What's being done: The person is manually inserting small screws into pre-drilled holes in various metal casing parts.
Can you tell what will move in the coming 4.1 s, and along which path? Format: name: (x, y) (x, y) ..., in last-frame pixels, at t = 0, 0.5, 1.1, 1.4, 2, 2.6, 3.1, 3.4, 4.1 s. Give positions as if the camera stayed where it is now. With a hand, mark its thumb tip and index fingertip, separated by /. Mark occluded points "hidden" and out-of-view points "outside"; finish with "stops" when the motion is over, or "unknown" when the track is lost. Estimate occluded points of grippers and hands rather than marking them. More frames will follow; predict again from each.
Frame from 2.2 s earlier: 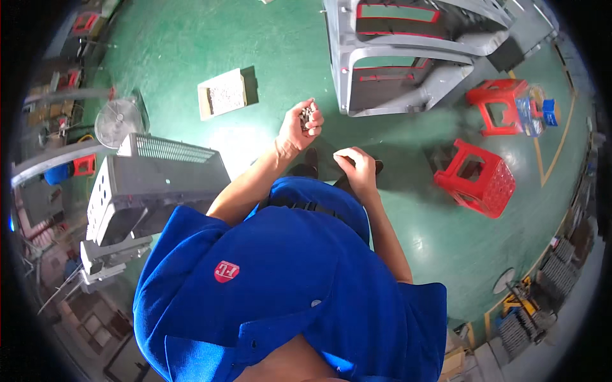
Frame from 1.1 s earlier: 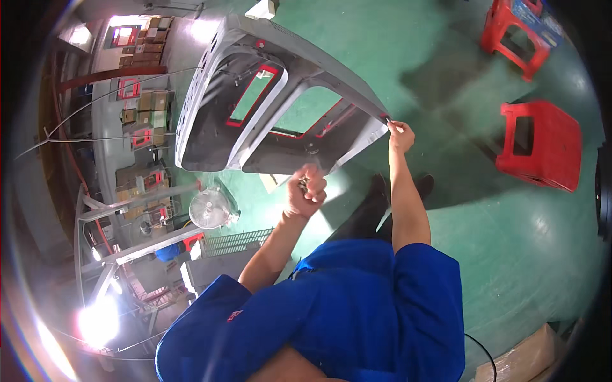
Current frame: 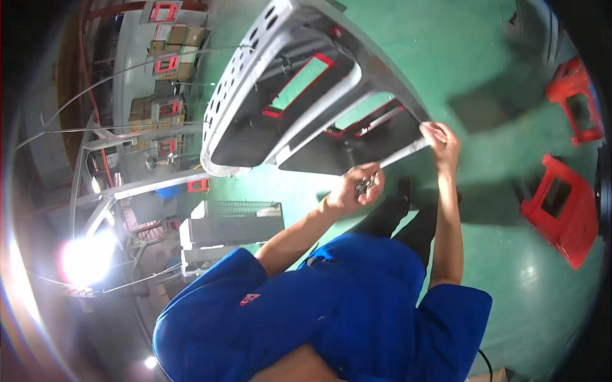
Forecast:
handful of small screws: (363, 186) (394, 176) (431, 163) (411, 176) (382, 192) (382, 192) (383, 185) (408, 183) (513, 172)
gray metal casing: (311, 95) (313, 104) (313, 104) (313, 104) (334, 103) (344, 91) (307, 143) stops
small screw: hidden hidden (431, 134) (417, 77) (417, 82) (429, 81) hidden hidden hidden
left hand: (373, 167)/(376, 180) (408, 140)/(415, 146) (435, 143)/(441, 155) (420, 155)/(419, 176) (387, 171)/(388, 190) (385, 172)/(388, 188) (385, 164)/(390, 182) (405, 152)/(415, 169) (511, 131)/(523, 145)
right hand: (422, 132)/(427, 128) (412, 161)/(412, 156) (440, 127)/(441, 122) (420, 79)/(421, 75) (420, 83)/(420, 80) (427, 81)/(428, 76) (419, 70)/(421, 67) (398, 176)/(396, 166) (524, 165)/(528, 161)

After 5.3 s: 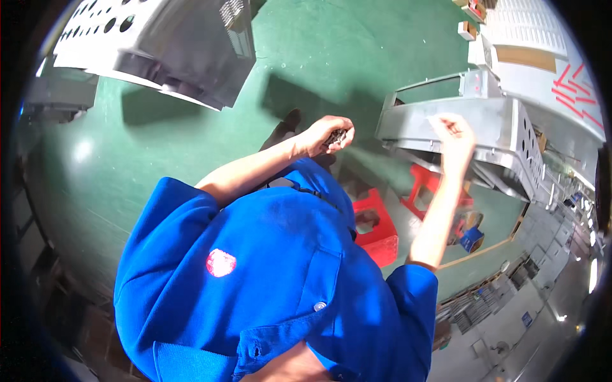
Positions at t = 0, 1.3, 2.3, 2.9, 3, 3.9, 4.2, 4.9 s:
handful of small screws: (336, 138) (350, 128) (291, 165) (223, 189) (214, 196) (215, 214) (273, 234) (344, 237)
gray metal casing: (464, 138) (407, 144) (422, 132) stops
small screw: (430, 117) (332, 137) hidden hidden hidden hidden hidden hidden
small screw: hidden hidden hidden hidden hidden hidden (279, 235) (356, 242)
left hand: (350, 124)/(349, 139) (364, 124)/(361, 132) (305, 159)/(301, 167) (218, 176)/(229, 191) (210, 183)/(220, 197) (220, 201)/(220, 213) (281, 226)/(279, 237) (358, 232)/(351, 240)
right hand: (433, 123)/(436, 119) (333, 140)/(332, 140) (314, 154)/(312, 150) (216, 201)/(213, 195) (207, 208)/(203, 202) (205, 224)/(207, 221) (278, 238)/(281, 238) (359, 243)/(362, 243)

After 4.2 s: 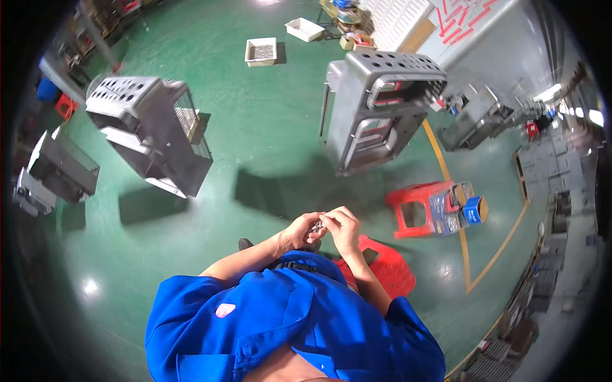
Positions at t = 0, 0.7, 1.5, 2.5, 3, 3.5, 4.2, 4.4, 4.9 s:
handful of small screws: (317, 226) (379, 205) hidden (325, 94) (339, 100) (353, 107) (379, 122) (387, 126) (400, 135)
gray metal casing: (382, 110) (382, 110) (372, 105) (373, 101) (391, 107) (393, 104) (398, 99) (398, 99) (391, 96)
small screw: (322, 215) (391, 199) hidden (390, 104) (391, 108) (391, 108) hidden hidden hidden
left hand: (321, 214)/(323, 225) (388, 195)/(386, 204) (372, 116)/(373, 124) (330, 76)/(331, 83) (351, 84)/(351, 89) (357, 92)/(358, 96) (346, 117)/(345, 125) (365, 130)/(368, 138) (401, 127)/(403, 134)
right hand: (323, 218)/(325, 218) (394, 199)/(396, 197) (385, 114)/(390, 113) (390, 105)/(391, 108) (389, 110)/(395, 109) (390, 110)/(395, 110) (380, 119)/(384, 121) (378, 140)/(383, 139) (416, 137)/(418, 138)

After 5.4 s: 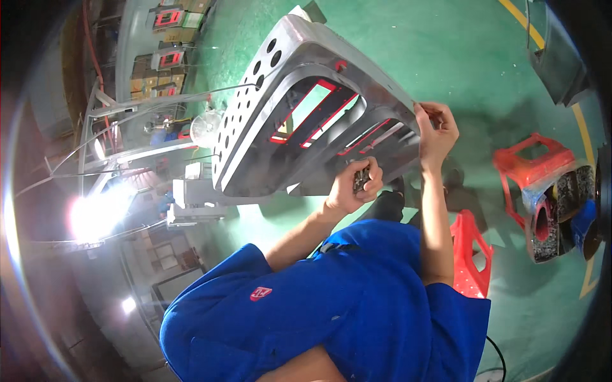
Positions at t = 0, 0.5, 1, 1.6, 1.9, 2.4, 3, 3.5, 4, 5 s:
handful of small screws: (361, 179) (362, 184) (370, 188) (391, 182) (416, 137) (513, 140) (536, 146) (545, 141) (555, 126) hidden
gray metal casing: (311, 115) (321, 105) (328, 98) (317, 107) (320, 121) (320, 121) (320, 121) (320, 121) (320, 121) hidden
small screw: (416, 104) (422, 115) (416, 103) hidden hidden hidden hidden hidden hidden hidden
small screw: hidden hidden hidden hidden hidden (527, 127) (554, 104) (552, 93) hidden hidden
left hand: (366, 161)/(368, 177) (364, 165)/(370, 179) (374, 171)/(382, 180) (396, 158)/(405, 171) (420, 111)/(422, 133) (523, 117)/(516, 138) (538, 127)/(538, 145) (547, 129)/(546, 142) (558, 113)/(559, 123) unknown
right hand: (420, 109)/(423, 108) (425, 118)/(426, 118) (419, 104)/(420, 105) (380, 83)/(386, 85) (434, 101)/(431, 106) (528, 132)/(528, 134) (555, 106)/(554, 105) (553, 93)/(552, 93) (565, 102)/(566, 101) unknown

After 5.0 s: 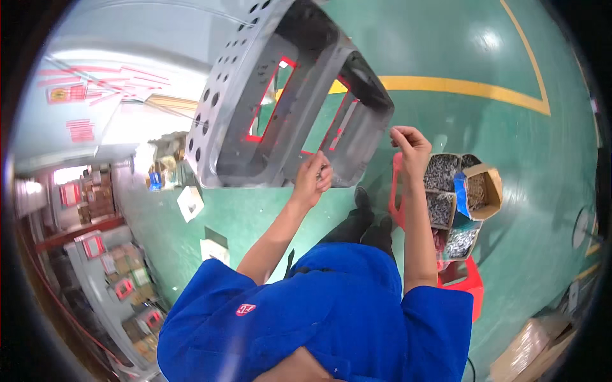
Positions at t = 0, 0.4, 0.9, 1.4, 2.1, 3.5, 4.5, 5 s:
handful of small screws: (319, 175) (303, 173) (308, 140) (310, 136) hidden (328, 132) (324, 125) (326, 125)
gray metal casing: (287, 100) (293, 106) (281, 102) (274, 102) (273, 112) (283, 99) (278, 98) (278, 98)
small screw: (390, 128) (402, 122) (354, 63) (346, 64) hidden hidden hidden hidden
small screw: hidden hidden hidden hidden hidden hidden (329, 108) (328, 82)
left hand: (318, 153)/(324, 166) (302, 153)/(308, 165) (306, 124)/(313, 137) (307, 118)/(314, 131) (318, 119)/(323, 137) (329, 111)/(332, 133) (324, 106)/(334, 116) (326, 104)/(337, 111)
right hand: (394, 132)/(394, 130) (403, 122)/(404, 123) (358, 66)/(359, 66) (350, 66)/(351, 66) (339, 70)/(339, 69) (300, 7)/(305, 6) (334, 112)/(335, 103) (336, 79)/(337, 78)

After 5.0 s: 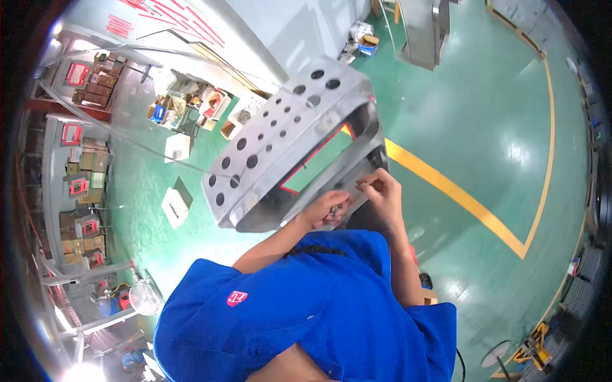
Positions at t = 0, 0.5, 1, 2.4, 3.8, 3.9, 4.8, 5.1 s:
handful of small screws: (334, 211) (347, 200) (437, 105) (455, 58) (403, 7) (404, 7) (425, 13) (450, 15)
gray metal casing: (421, 29) (421, 29) (421, 29) outside outside outside outside outside
small screw: (358, 182) (453, 121) (437, 14) hidden outside outside hidden hidden
left hand: (345, 194)/(349, 204) (351, 182)/(355, 194) (434, 95)/(442, 103) (443, 46)/(454, 56) outside outside (426, 1)/(422, 5) (449, 5)/(444, 9)
right hand: (366, 185)/(367, 183) (454, 118)/(452, 120) (441, 16)/(440, 15) outside outside outside outside (457, 6)/(452, 7)

